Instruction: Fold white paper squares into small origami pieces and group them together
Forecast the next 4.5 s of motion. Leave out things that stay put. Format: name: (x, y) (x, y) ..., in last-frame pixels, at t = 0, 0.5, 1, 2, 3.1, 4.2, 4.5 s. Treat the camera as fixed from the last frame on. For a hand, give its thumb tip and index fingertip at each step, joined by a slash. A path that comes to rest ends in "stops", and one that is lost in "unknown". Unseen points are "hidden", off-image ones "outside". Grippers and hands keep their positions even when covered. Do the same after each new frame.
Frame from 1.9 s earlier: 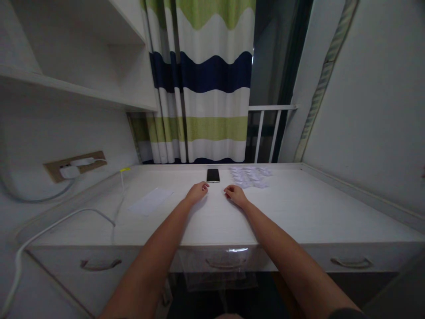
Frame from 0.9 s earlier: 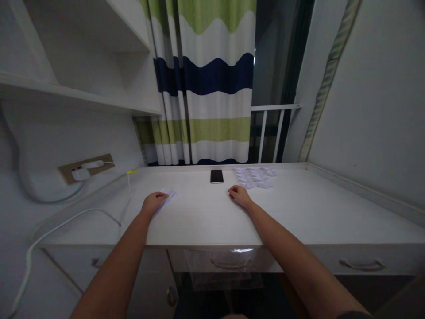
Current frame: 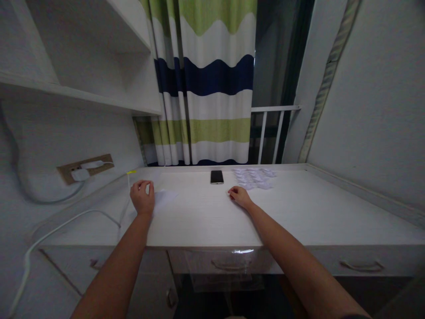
white paper square: (151, 192) (183, 183) (222, 180) (223, 187) (222, 191) (224, 186) (224, 187)
left hand: (152, 183)/(151, 183) (171, 179)/(172, 180) (210, 176)/(210, 179) (215, 185)/(213, 183) (216, 189)/(212, 178) (219, 188)/(218, 188) (220, 187)/(219, 189)
right hand: (229, 192)/(228, 195) (229, 192)/(228, 195) (231, 183)/(230, 187) (231, 187)/(233, 185) (229, 191)/(230, 186) (228, 188)/(230, 187) (228, 188)/(230, 187)

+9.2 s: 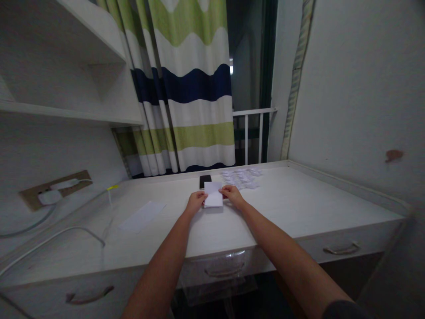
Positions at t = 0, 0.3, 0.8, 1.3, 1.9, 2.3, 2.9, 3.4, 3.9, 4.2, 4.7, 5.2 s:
left hand: (210, 195)/(208, 198) (208, 193)/(207, 196) (207, 192)/(205, 194) (205, 191)/(204, 193) (203, 190)/(202, 192) (203, 190)/(202, 191) (204, 190)/(202, 193) (207, 193)/(206, 195) (208, 194)/(206, 194) (208, 195)/(210, 192) stops

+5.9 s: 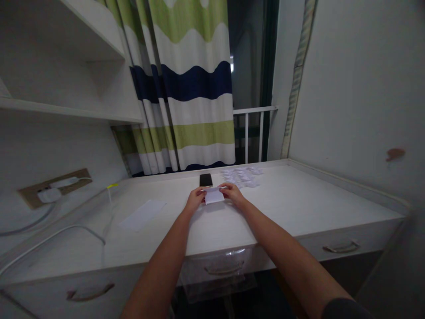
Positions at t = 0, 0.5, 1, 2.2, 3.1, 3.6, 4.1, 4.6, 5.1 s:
left hand: (208, 193)/(210, 189) (208, 194)/(210, 193) (206, 193)/(210, 194) (212, 195)/(212, 195) (212, 196)/(212, 195) (211, 193)/(211, 196) (210, 192)/(210, 197) (214, 195)/(212, 200) (214, 196)/(213, 200)
right hand: (220, 191)/(219, 188) (221, 190)/(219, 189) (220, 190)/(217, 190) (216, 192)/(217, 195) stops

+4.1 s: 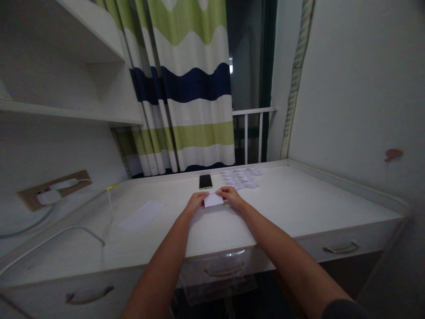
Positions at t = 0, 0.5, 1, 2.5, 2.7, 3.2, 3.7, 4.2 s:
left hand: (210, 193)/(210, 198) (214, 196)/(212, 201) (214, 197)/(213, 201) (205, 189)/(205, 191) (205, 191)/(205, 190) (208, 194)/(209, 195) (213, 197)/(210, 192) (210, 195)/(209, 191)

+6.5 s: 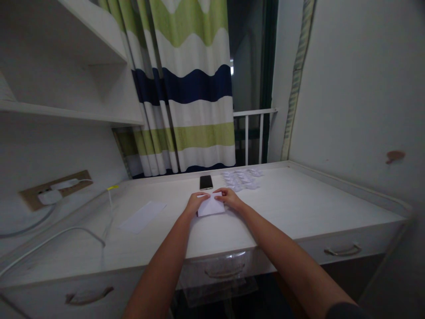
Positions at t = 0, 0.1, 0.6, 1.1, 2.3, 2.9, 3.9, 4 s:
white paper square: (211, 206) (211, 205) (210, 205) (209, 205) (204, 204) (208, 199) stops
left hand: (211, 196)/(210, 196) (210, 196)/(209, 196) (207, 194)/(207, 196) (207, 194)/(206, 196) (205, 191)/(204, 193) (207, 189)/(207, 187) (214, 198)/(211, 194) (214, 199)/(212, 195)

